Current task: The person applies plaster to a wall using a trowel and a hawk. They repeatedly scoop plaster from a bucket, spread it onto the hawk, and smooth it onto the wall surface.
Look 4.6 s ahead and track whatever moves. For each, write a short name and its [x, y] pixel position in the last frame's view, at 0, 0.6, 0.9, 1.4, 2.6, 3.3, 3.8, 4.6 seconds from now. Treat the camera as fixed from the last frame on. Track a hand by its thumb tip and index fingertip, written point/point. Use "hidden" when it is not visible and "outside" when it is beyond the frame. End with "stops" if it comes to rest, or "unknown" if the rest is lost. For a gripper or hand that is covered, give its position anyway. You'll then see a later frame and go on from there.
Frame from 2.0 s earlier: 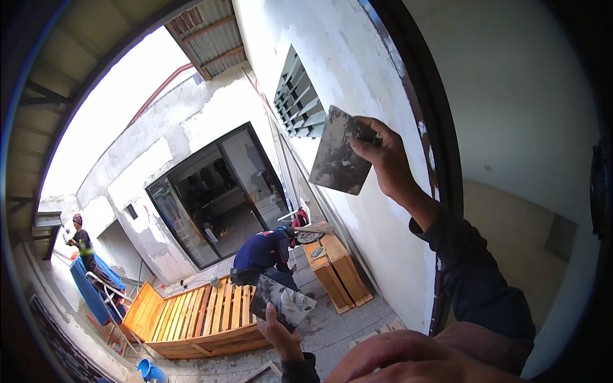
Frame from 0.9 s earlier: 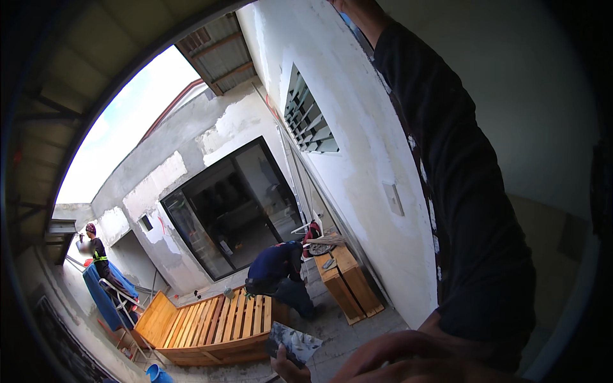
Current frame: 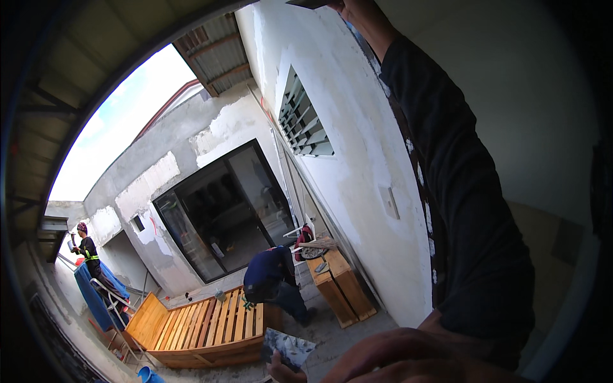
small metal putty scraper blade: [311, 3] [311, 1] hidden hidden outside outside outside [321, 1]
wide metal putty scraper blade: [288, 349] [289, 348] [289, 350] [290, 351] [296, 344] [297, 347] [298, 348] [304, 345]
left hand: [287, 354]/[283, 347] [287, 356]/[284, 348] [289, 358]/[286, 350] [290, 357]/[288, 350] [295, 345]/[296, 340] [296, 346]/[297, 341] [298, 347]/[299, 342] [302, 343]/[304, 339]

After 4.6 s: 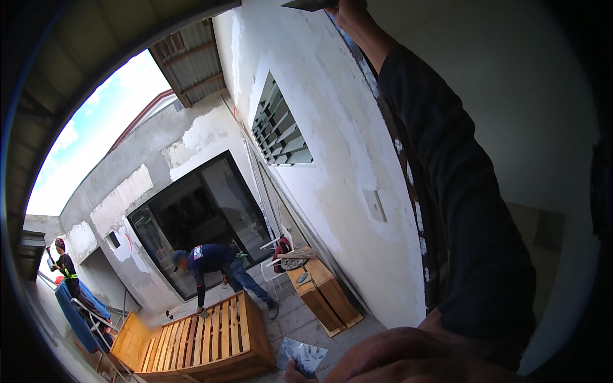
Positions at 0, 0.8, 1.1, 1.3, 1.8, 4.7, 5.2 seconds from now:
small metal putty scraper blade: [308, 4] [358, 189] [354, 305] [380, 316] [396, 357] [354, 342] [353, 338]
wide metal putty scraper blade: [302, 357] [314, 332] [338, 315] [340, 322] [335, 341] [328, 352] [330, 351]
left hand: [299, 355]/[300, 351] [315, 328]/[321, 325] [329, 318]/[336, 314] [329, 322]/[336, 318] [324, 337]/[334, 334] [321, 344]/[331, 345] [321, 343]/[328, 344]
right hand: outside [371, 170]/[360, 161] [365, 319]/[349, 313] [379, 333]/[368, 328] [399, 357]/[399, 352] unknown

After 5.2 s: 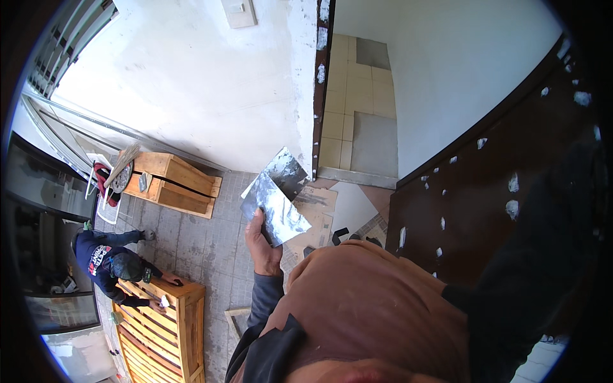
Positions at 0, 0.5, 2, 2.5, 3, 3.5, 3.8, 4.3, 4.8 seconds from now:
small metal putty scraper blade: [285, 173] [282, 169] [304, 164] [273, 149] [272, 166] [277, 167] [298, 177] [394, 239] [419, 290]
wide metal putty scraper blade: [275, 210] [278, 205] [285, 189] [253, 176] [247, 189] [251, 189] [268, 198] [358, 256] [384, 297]
left hand: [256, 210]/[263, 204] [265, 207]/[272, 198] [274, 193]/[287, 188] [248, 172]/[261, 169] [245, 175]/[259, 174] [249, 178]/[263, 178] [260, 190]/[275, 189] [349, 246]/[361, 245] [382, 288]/[389, 287]

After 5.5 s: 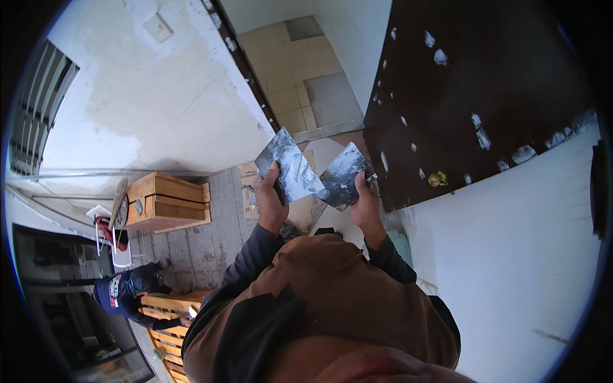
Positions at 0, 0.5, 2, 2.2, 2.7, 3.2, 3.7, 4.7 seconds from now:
small metal putty scraper blade: [343, 176] [254, 185] [280, 179] [281, 180] [287, 188] [278, 203] [278, 180] [273, 188]
wide metal putty scraper blade: [288, 167] [225, 180] [254, 196] [253, 197] [251, 201] [251, 202] [256, 200] [257, 199]
left hand: [274, 165]/[278, 160] [213, 185]/[217, 182] [248, 197]/[249, 194] [247, 197]/[249, 194] [245, 202]/[247, 200] [246, 202]/[247, 200] [250, 200]/[252, 199] [251, 199]/[253, 198]
right hand: [363, 172]/[354, 175] [253, 183]/[255, 182] [286, 177]/[282, 176] [287, 179]/[282, 178] [293, 187]/[287, 187] [288, 198]/[280, 201] [284, 180]/[277, 180] [279, 184]/[274, 189]

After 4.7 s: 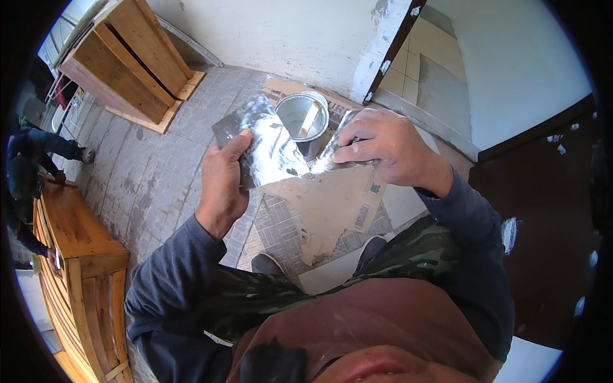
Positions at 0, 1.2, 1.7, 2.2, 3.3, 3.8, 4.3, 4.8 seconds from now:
small metal putty scraper blade: [341, 144] [418, 60] [418, 51] [418, 43] [330, 115] [374, 120] [379, 125] [365, 37]
wide metal putty scraper blade: [261, 143] [164, 230] [170, 229] [175, 228] [214, 155] [269, 130] [247, 108] [299, 51]
left hand: [243, 130]/[251, 131] [173, 239]/[158, 217] [174, 237]/[162, 218] [175, 237]/[166, 219] [190, 149]/[209, 142] [243, 120]/[266, 115] [225, 100]/[233, 92] [281, 23]/[290, 34]
right hand: [366, 147]/[342, 150] [408, 74]/[399, 61] [412, 68]/[401, 56] [413, 66]/[403, 53] [344, 150]/[334, 131] [357, 158]/[342, 143] [385, 136]/[376, 123] [384, 61]/[362, 50]

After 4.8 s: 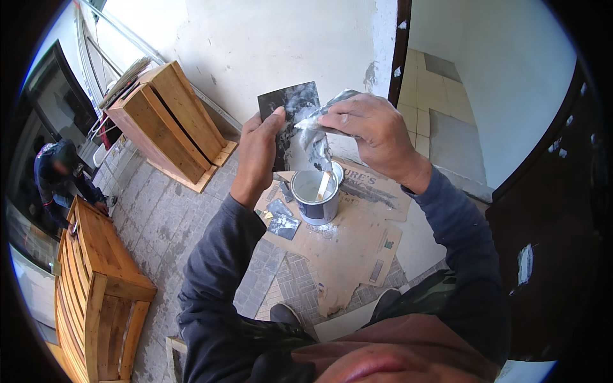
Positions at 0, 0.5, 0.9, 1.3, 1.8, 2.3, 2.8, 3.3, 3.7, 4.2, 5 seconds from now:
small metal putty scraper blade: [328, 111] [318, 159] [311, 162] [341, 152] [333, 192] [342, 190] [324, 174] [324, 196] [312, 193] [315, 171] [339, 166]
wide metal putty scraper blade: [292, 127] [265, 130] [275, 147] [283, 167] [289, 186] [292, 186] [292, 180] [292, 173] [288, 172] [299, 184] [299, 184]
left hand: [277, 109]/[285, 116] [245, 124]/[251, 139] [265, 144]/[268, 152] [272, 163]/[278, 167] [272, 191]/[280, 182] [274, 193]/[283, 183] [277, 180]/[282, 178] [276, 173]/[280, 172] [274, 175]/[279, 173] [286, 183]/[289, 184] [292, 193]/[298, 189]
right hand: [345, 125]/[326, 121] [328, 155]/[314, 159] [320, 170]/[308, 156] [341, 148]/[340, 143] [316, 176]/[321, 168] [323, 181]/[324, 170] [323, 165]/[321, 162] [326, 183]/[322, 176] [324, 194]/[312, 187] [319, 176]/[313, 169] [340, 160]/[344, 156]

